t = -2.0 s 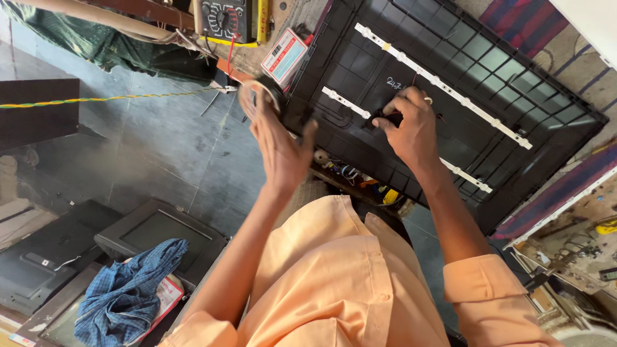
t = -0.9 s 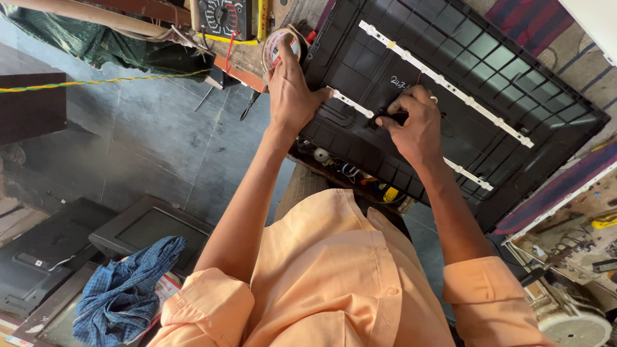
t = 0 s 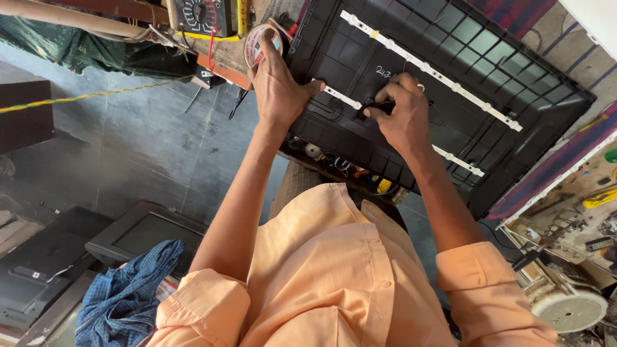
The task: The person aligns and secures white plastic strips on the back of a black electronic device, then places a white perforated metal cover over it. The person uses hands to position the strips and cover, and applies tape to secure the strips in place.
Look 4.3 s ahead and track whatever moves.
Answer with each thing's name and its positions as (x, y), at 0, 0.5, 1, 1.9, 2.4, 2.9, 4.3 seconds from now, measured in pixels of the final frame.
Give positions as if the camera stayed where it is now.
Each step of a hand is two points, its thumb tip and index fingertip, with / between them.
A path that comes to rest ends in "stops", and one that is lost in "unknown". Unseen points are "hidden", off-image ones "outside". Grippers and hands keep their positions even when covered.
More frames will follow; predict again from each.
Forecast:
white perforated cover sheet: (594, 21) (594, 21) (594, 21) outside outside (558, 46) (476, 111)
roll of tape: (263, 46) (270, 46) (268, 45) hidden hidden hidden outside
white LED strip: (397, 127) (400, 127) (407, 130) (451, 138) (451, 138) hidden hidden
left hand: (323, 86)/(263, 30) (325, 87)/(267, 32) (325, 81)/(262, 25) outside unknown
right hand: (366, 112)/(379, 102) (371, 103)/(387, 100) (371, 96)/(389, 98) outside outside unknown

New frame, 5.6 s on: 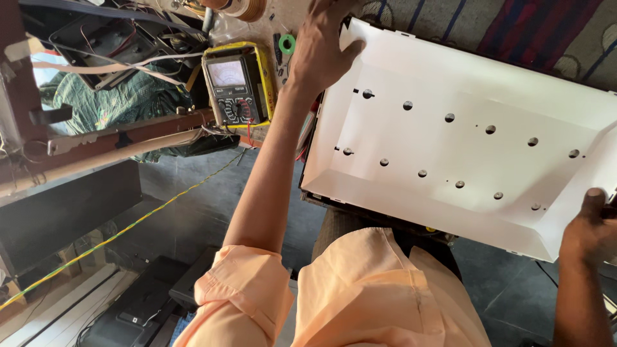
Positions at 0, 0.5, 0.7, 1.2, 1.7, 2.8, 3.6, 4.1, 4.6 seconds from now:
white perforated cover sheet: (458, 149) (464, 146) (462, 146) (462, 147) (463, 149) (461, 145) (441, 131) (436, 135) (436, 138)
left hand: (361, 39)/outside (357, 46)/(345, 27) (359, 49)/(348, 22) (359, 41)/(346, 21) (367, 42)/(347, 34) (369, 34)/(355, 33) (358, 40)/(333, 22) (349, 123)/(318, 62) (346, 126)/(312, 77)
right hand: (589, 203)/(583, 206) (592, 191)/(593, 195) (585, 195)/(587, 194) (585, 196)/(595, 193) (584, 200)/(594, 193) (589, 185)/(585, 180) (400, 30)/(409, 35) unknown

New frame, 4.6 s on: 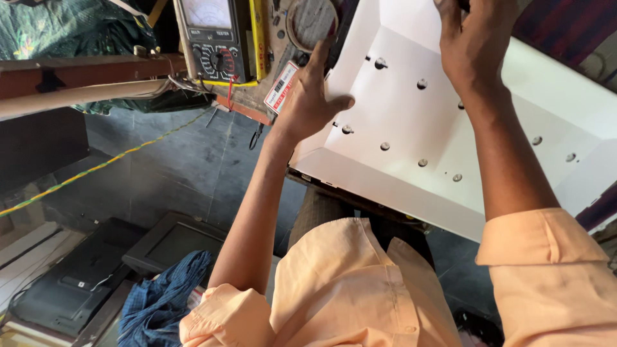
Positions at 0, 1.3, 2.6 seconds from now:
left hand: (353, 99)/(323, 33) (340, 129)/(315, 64) (338, 130)/(317, 71)

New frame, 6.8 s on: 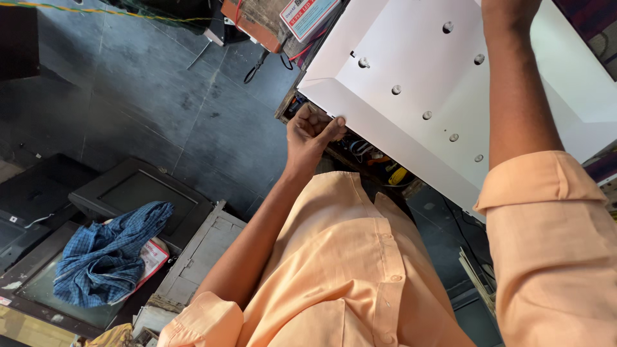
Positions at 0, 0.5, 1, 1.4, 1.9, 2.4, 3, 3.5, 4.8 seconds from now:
white perforated cover sheet: (463, 87) (474, 95) (482, 98) (484, 102) (492, 104) (489, 100) (491, 117) (513, 116) outside
left hand: (341, 119)/(333, 117) (334, 117)/(304, 98) (329, 113)/(308, 82) (331, 107)/(311, 75) (331, 102)/(316, 68) (349, 57)/(339, 20) (358, 41)/(348, 20) (372, 63)/(362, 44) outside

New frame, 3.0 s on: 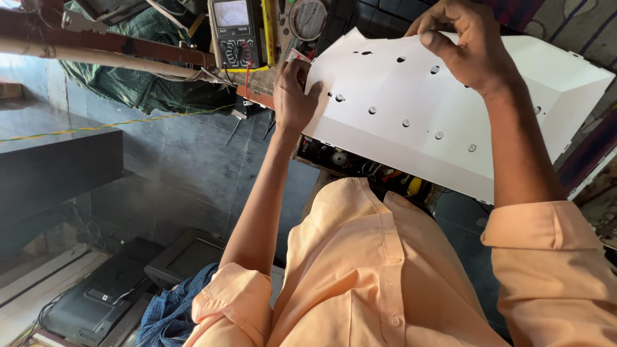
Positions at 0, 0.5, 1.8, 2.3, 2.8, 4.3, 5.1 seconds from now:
white perforated cover sheet: (439, 104) (456, 97) (551, 66) hidden hidden hidden hidden
left hand: (320, 84)/(307, 72) (329, 95)/(317, 85) (376, 14)/outside unknown
right hand: (417, 36)/(425, 41) (459, 34)/(474, 15) (557, 93)/(558, 88) (473, 59)/(472, 52) (442, 71)/(440, 65) (384, 128)/(393, 115) (399, 120)/(400, 112)

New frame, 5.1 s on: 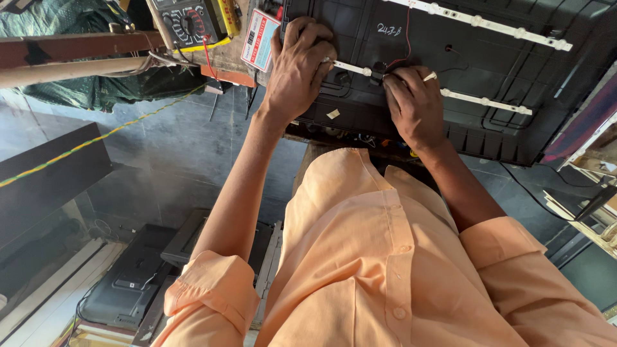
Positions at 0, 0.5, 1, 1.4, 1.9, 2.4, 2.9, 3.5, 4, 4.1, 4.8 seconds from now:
left hand: (332, 66)/(330, 58) (332, 65)/(331, 55) (333, 61)/(331, 52) (333, 64)/(331, 55) (326, 73)/(329, 52) stops
right hand: (386, 86)/(386, 77) (379, 83)/(379, 72) (378, 79)/(379, 71) (380, 80)/(382, 72) (378, 86)/(381, 78) (381, 88)/(381, 81) (384, 86)/(381, 82) (385, 89)/(381, 82) (381, 92)/(379, 83) (376, 97)/(378, 83) (378, 90)/(379, 78)

